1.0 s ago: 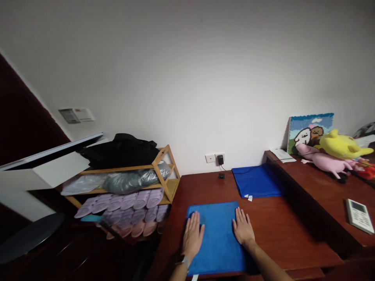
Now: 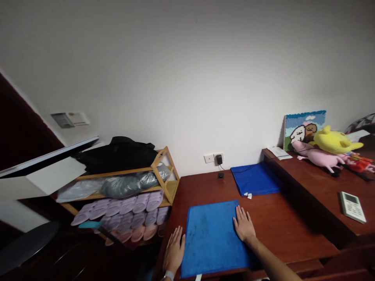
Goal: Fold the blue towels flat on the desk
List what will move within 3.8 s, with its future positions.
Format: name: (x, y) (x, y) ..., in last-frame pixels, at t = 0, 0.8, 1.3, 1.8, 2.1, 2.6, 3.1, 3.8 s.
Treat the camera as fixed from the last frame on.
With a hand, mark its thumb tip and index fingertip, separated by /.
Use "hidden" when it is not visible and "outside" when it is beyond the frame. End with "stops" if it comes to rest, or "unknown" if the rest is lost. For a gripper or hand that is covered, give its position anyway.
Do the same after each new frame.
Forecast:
dark blue towels: (255, 179) (255, 181) (267, 206) (269, 221) (264, 220) stops
left hand: (183, 237)/(182, 228) (185, 237)/(183, 226) (174, 243)/(177, 232) (229, 241)/(234, 232) (260, 249)/(258, 232) (255, 253)/(258, 240) (253, 256)/(259, 245) (282, 233)/(279, 220)
right hand: (234, 218)/(236, 208) (249, 203)/(246, 196) (253, 239)/(250, 225) (260, 252)/(254, 237) (291, 237)/(289, 223) (299, 241)/(294, 226) (298, 231)/(293, 222) (296, 234)/(291, 222)

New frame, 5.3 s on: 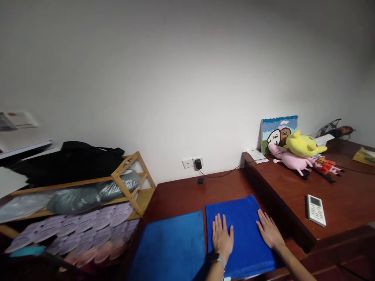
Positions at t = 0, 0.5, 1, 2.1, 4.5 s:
light blue towel: (172, 250) (172, 250) (172, 250) (172, 250) (171, 260)
left hand: (230, 227)/(223, 215) (220, 229)/(213, 218) (237, 221)/(232, 208) (232, 204)/(230, 196) outside
right hand: (257, 222)/(257, 212) (250, 205)/(249, 197) (251, 204)/(252, 197) (251, 205)/(251, 197) outside

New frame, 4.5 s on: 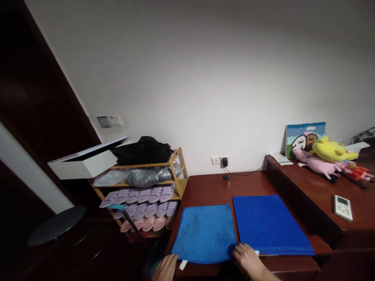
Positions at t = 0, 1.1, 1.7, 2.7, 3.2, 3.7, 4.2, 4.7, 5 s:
light blue towel: (206, 231) (274, 237) (265, 180) (267, 217) (266, 219) (261, 219) (241, 222) stops
left hand: (167, 264)/(178, 256) (218, 220)/(220, 220) (241, 172)/(240, 174) (245, 238)/(250, 238) (247, 240)/(251, 244) (255, 232)/(253, 219) (232, 235)/(231, 222) (239, 224)/(238, 218) (239, 227)/(236, 215)
right hand: (236, 252)/(234, 255) (352, 233)/(331, 219) (304, 169)/(299, 168) (310, 237)/(305, 235) (306, 238)/(301, 236) (287, 233)/(283, 222) (265, 235)/(264, 223) (266, 237)/(266, 225) (266, 238)/(266, 226)

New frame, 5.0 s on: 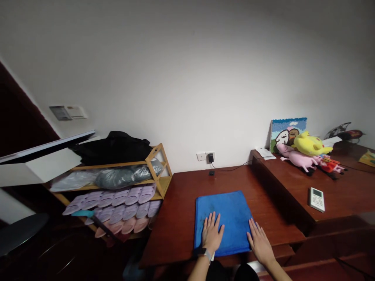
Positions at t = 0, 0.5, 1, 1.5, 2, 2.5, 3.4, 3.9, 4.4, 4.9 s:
left hand: (222, 225)/(219, 213) (216, 226)/(211, 215) (227, 217)/(223, 206) (208, 215)/(202, 206) (206, 216)/(201, 207) (218, 206)/(215, 197) (206, 200)/(203, 194) (218, 196)/(216, 190) (205, 201)/(202, 194) (186, 219)/(185, 212)
right hand: (248, 233)/(248, 221) (241, 215)/(242, 206) (241, 215)/(243, 206) (241, 216)/(244, 207) (237, 197)/(238, 191) stops

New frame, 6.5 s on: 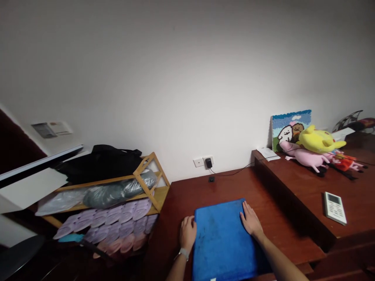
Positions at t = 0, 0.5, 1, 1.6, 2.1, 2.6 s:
light blue towel: (224, 238) (224, 238) (224, 238) (227, 244) (231, 261) (230, 253)
left hand: (193, 222)/(196, 217) (207, 214)/(204, 206) (191, 263)/(191, 261) (197, 280)/outside outside (188, 262)/(188, 260)
right hand: (241, 212)/(243, 203) (241, 212)/(244, 203) (254, 224)/(252, 217) (267, 264)/(275, 273) outside unknown

